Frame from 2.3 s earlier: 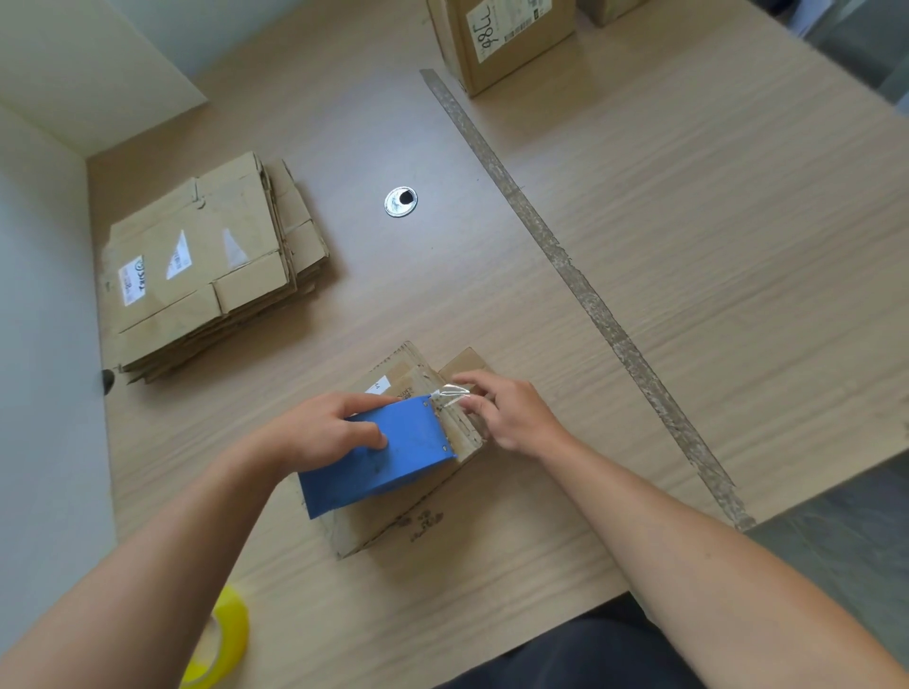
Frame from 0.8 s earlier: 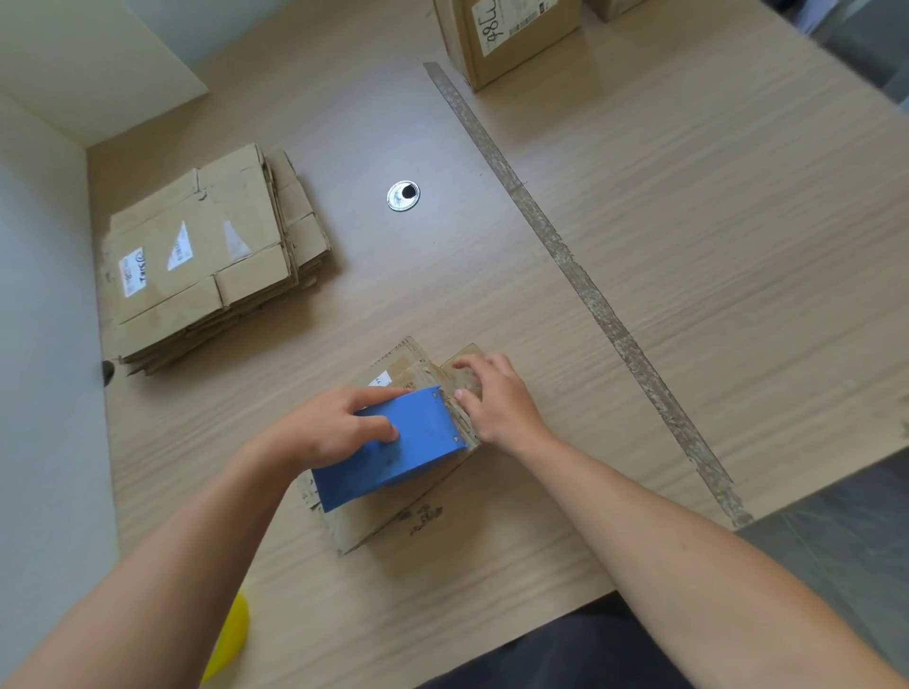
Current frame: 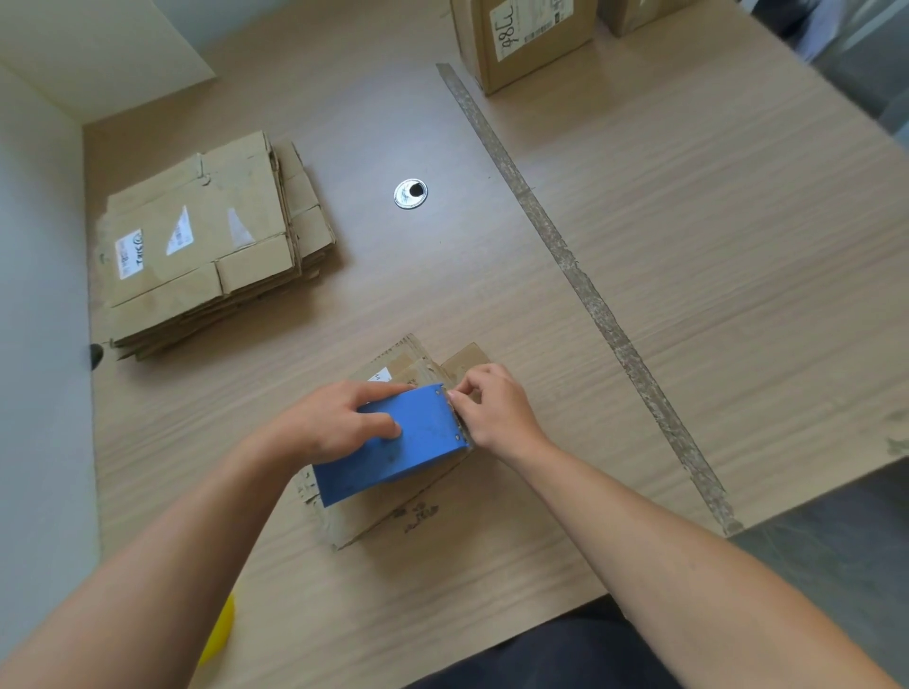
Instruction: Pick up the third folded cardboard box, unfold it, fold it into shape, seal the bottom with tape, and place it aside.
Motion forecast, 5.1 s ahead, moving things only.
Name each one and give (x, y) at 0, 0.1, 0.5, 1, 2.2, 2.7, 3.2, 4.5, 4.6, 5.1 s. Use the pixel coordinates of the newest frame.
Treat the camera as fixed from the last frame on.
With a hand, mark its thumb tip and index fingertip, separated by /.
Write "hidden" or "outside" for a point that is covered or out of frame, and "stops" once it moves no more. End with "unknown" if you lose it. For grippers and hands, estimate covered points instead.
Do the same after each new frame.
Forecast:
small brown cardboard box: (405, 448) (403, 447) (397, 439) (401, 431) (385, 438) (384, 436) (382, 437) (379, 438) (379, 435) (374, 420)
blue tape dispenser: (389, 443) (389, 445) (326, 487) (313, 494) (258, 521) (200, 557) (176, 572) (269, 528) (262, 533) (198, 550)
left hand: (399, 422)/(419, 387) (398, 426)/(419, 391) (334, 469)/(365, 429) (319, 471)/(352, 434) (260, 509)/(299, 455) (206, 546)/(245, 493) (181, 563)/(223, 511) (267, 503)/(273, 503) (260, 510)/(275, 500) (187, 540)/(197, 486)
right hand: (449, 390)/(460, 404) (449, 389)/(459, 403) (447, 392)/(457, 404) (443, 395)/(442, 368) (414, 479)/(380, 416) (409, 475)/(381, 421) (408, 475)/(382, 422) (408, 477)/(378, 420) (410, 474)/(377, 418) (326, 517)/(313, 454)

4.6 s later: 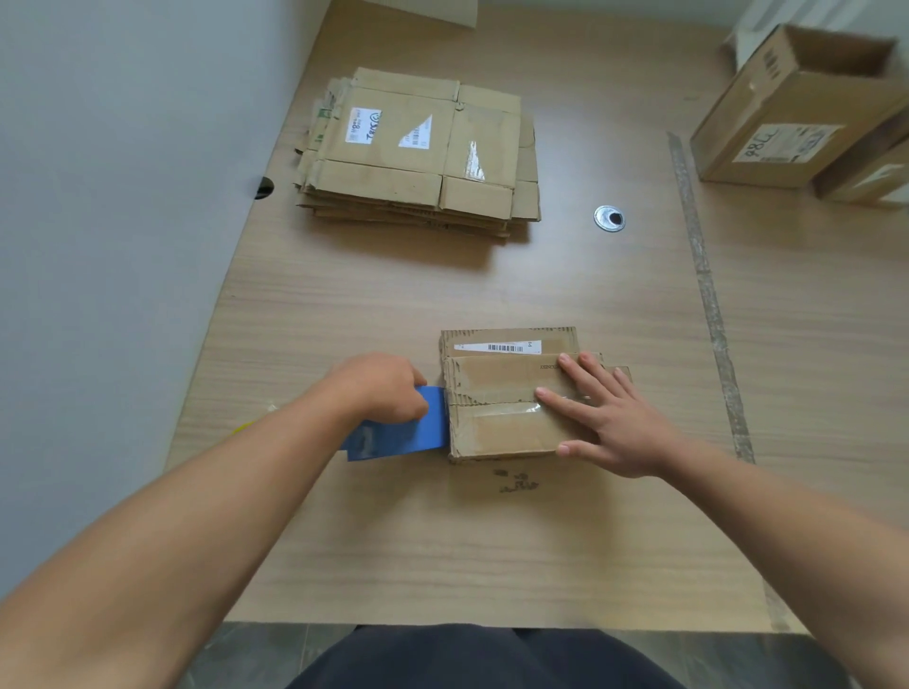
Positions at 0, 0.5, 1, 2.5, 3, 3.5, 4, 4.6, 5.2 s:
small brown cardboard box: (521, 398) (540, 383) (553, 392) (562, 363) (577, 368) stops
blue tape dispenser: (395, 425) (368, 408) (431, 418) (493, 458) (543, 461) (552, 475) (489, 460) (485, 446) (482, 438)
left hand: (410, 404)/(414, 403) (370, 394)/(387, 354) (431, 406)/(424, 346) (491, 481)/(505, 415) (528, 481)/(556, 418) (546, 480)/(574, 412) (503, 448)/(526, 412) (503, 433)/(522, 411) (509, 428)/(519, 409)
right hand: (558, 444)/(542, 383) (475, 441)/(479, 382) (534, 452)/(527, 389) (582, 438)/(548, 417) (564, 405)/(561, 408) (645, 428)/(654, 439) (656, 447)/(659, 457) (619, 435)/(633, 456) (609, 452)/(631, 470)

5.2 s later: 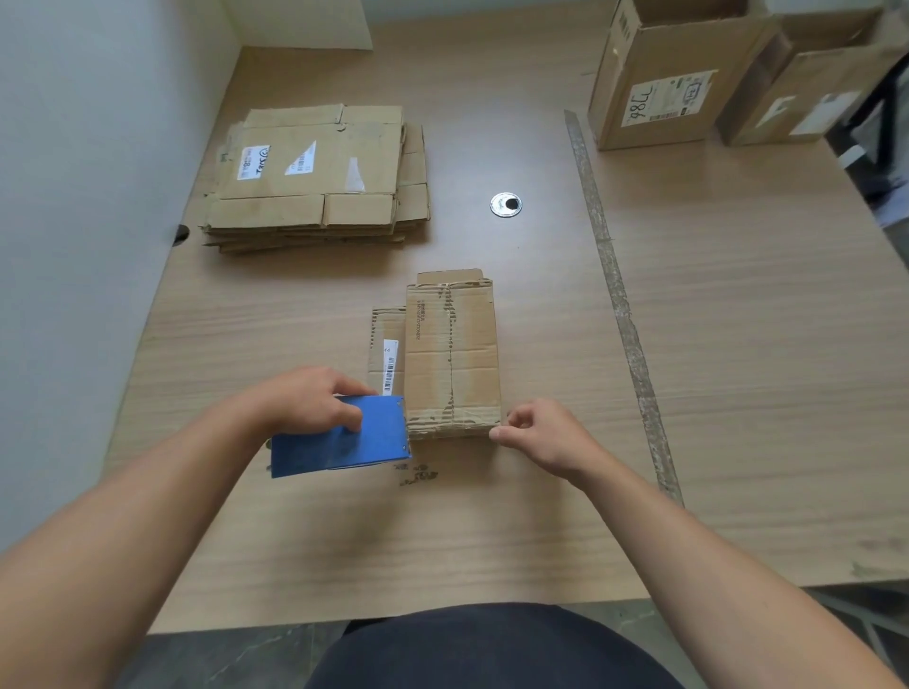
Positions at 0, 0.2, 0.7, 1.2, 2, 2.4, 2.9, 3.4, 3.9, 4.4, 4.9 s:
small brown cardboard box: (449, 355) (449, 355) (431, 348) (434, 343) (433, 344) (432, 342) (431, 349) (429, 372) (434, 372) (453, 360) (490, 373)
blue tape dispenser: (339, 435) (340, 434) (341, 438) (305, 455) (352, 431) (358, 426) (308, 429) (311, 440) (335, 429) stops
left hand: (358, 421)/(388, 402) (358, 421)/(389, 402) (352, 425)/(384, 397) (310, 445)/(340, 403) (360, 402)/(371, 393) (367, 391)/(368, 393) (307, 409)/(322, 385) (308, 423)/(318, 376) (337, 411)/(343, 362) (323, 406)/(324, 361) (329, 407)/(327, 359)
right hand: (490, 432)/(511, 447) (490, 424)/(506, 431) (445, 428)/(421, 382) (441, 420)/(429, 382) (433, 424)/(426, 386) (421, 416)/(419, 382) (398, 430)/(409, 372) (445, 453)/(422, 386) (477, 444)/(444, 400) (464, 417)/(443, 365) (497, 407)/(455, 351)

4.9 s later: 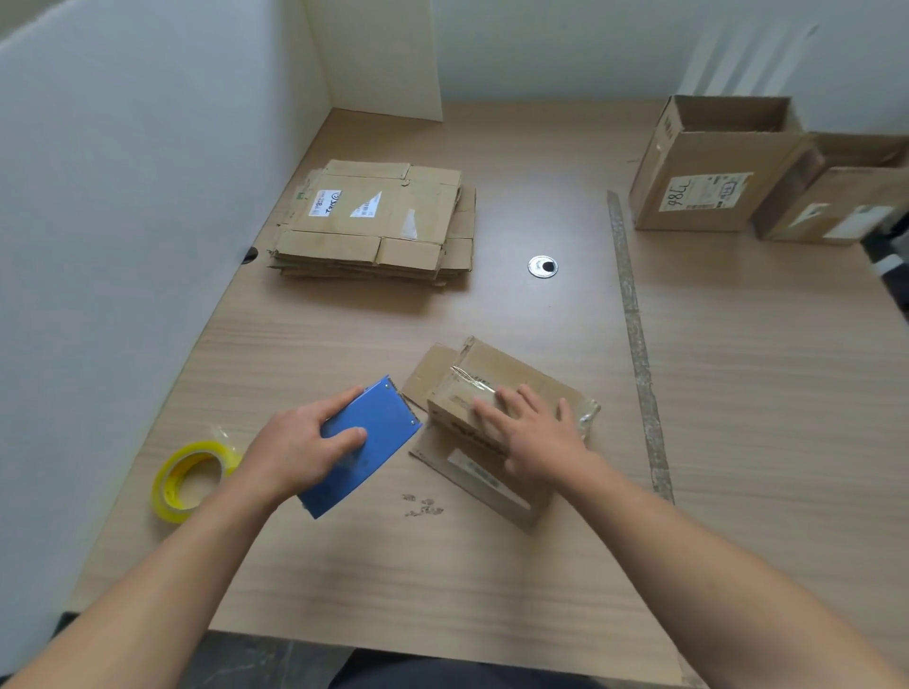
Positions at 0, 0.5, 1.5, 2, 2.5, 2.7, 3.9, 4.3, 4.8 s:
small brown cardboard box: (507, 419) (527, 423) (480, 402) stops
blue tape dispenser: (355, 446) (360, 448) (369, 455) (385, 456) (417, 477) (391, 477) (387, 471) stops
left hand: (355, 425)/(360, 382) (366, 439)/(365, 387) (372, 475)/(384, 419) (384, 481)/(400, 435) (414, 492)/(437, 432) (393, 483)/(417, 430) (401, 461)/(420, 437) stops
right hand: (510, 454)/(477, 393) (499, 449)/(468, 407) (494, 452)/(457, 418) (444, 431)/(434, 422) (483, 442)/(485, 452) (546, 433)/(546, 449) (526, 436)/(522, 446) (521, 449)/(527, 470) (517, 446)/(506, 392)

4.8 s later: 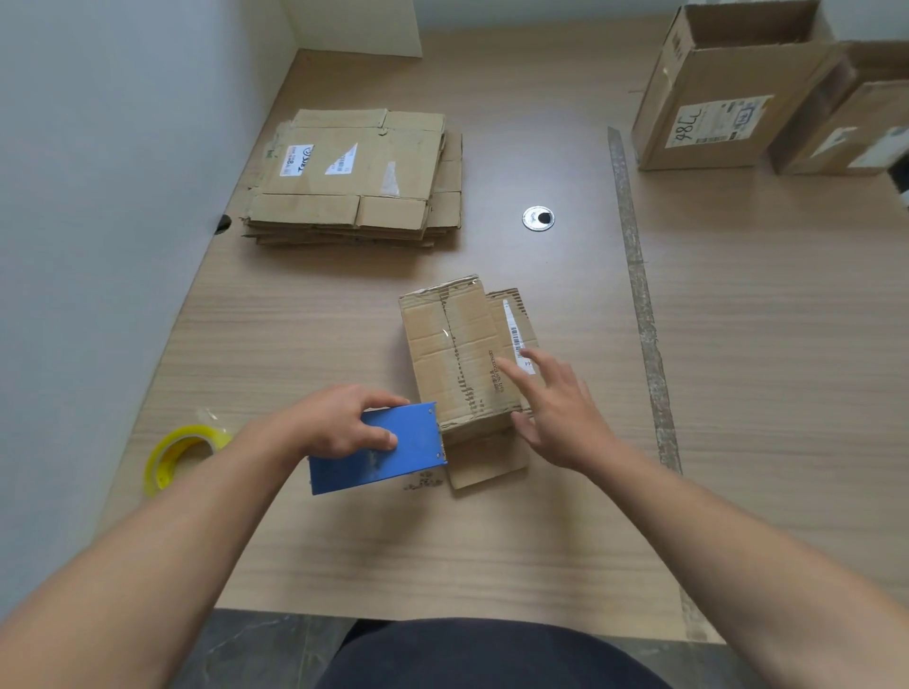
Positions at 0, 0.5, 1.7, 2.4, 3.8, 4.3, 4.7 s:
small brown cardboard box: (463, 365) (460, 361) (448, 356) (430, 377) (419, 384) (413, 397) (414, 409)
blue tape dispenser: (376, 448) (367, 457) (361, 435) (314, 400) (280, 375) stops
left hand: (393, 437)/(411, 405) (376, 452)/(392, 407) (375, 416)/(386, 403) (344, 398)/(345, 356) (399, 439)/(404, 404) (365, 422)/(362, 385) (373, 421)/(371, 395)
right hand: (516, 414)/(501, 359) (470, 422)/(457, 384) (459, 424)/(460, 386) (442, 436)/(446, 387) (458, 393)/(466, 357) (503, 372)/(519, 360) (514, 402)/(519, 391)

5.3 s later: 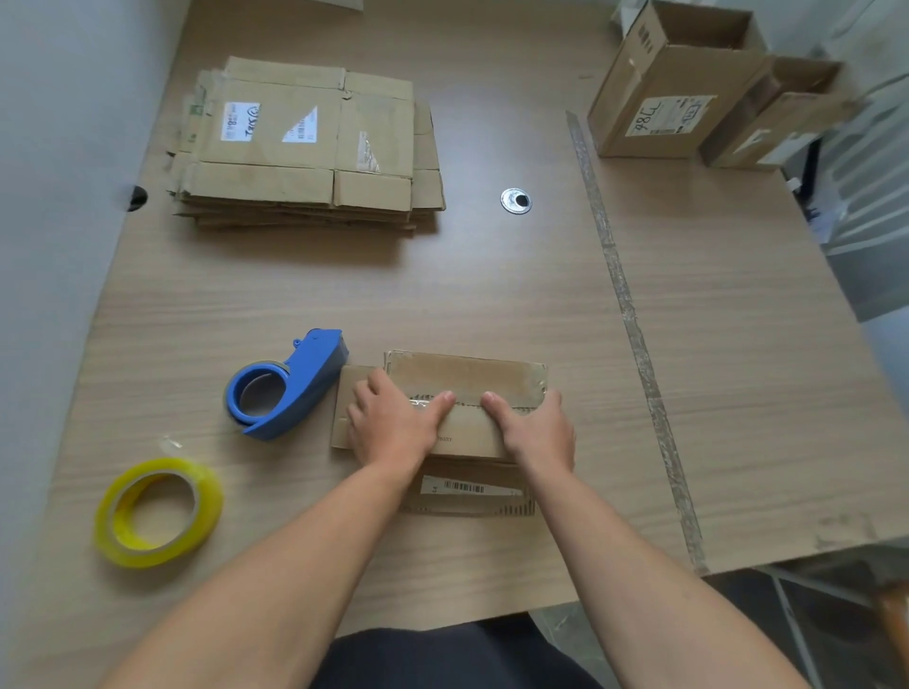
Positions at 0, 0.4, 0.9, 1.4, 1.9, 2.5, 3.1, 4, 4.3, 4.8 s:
small brown cardboard box: (462, 420) (463, 416) (483, 364) (473, 381) (478, 389) (482, 393) (476, 403) (476, 392) (485, 386) (596, 323)
left hand: (448, 393)/(384, 384) (394, 384)/(397, 382) (411, 349)/(400, 317) (410, 425)/(400, 381) (415, 409)/(395, 359) (405, 409)/(399, 364) (410, 413)/(394, 345) (409, 433)/(403, 379) (413, 422)/(410, 391) (512, 349)/(510, 324)
right hand: (485, 393)/(531, 400) (534, 393)/(531, 426) (587, 366)/(571, 347) (564, 440)/(540, 426) (510, 397)/(572, 355) (556, 383)/(570, 335) (565, 361)/(559, 370) (596, 409)/(588, 394) (533, 487)/(547, 426) (642, 371)/(693, 329)

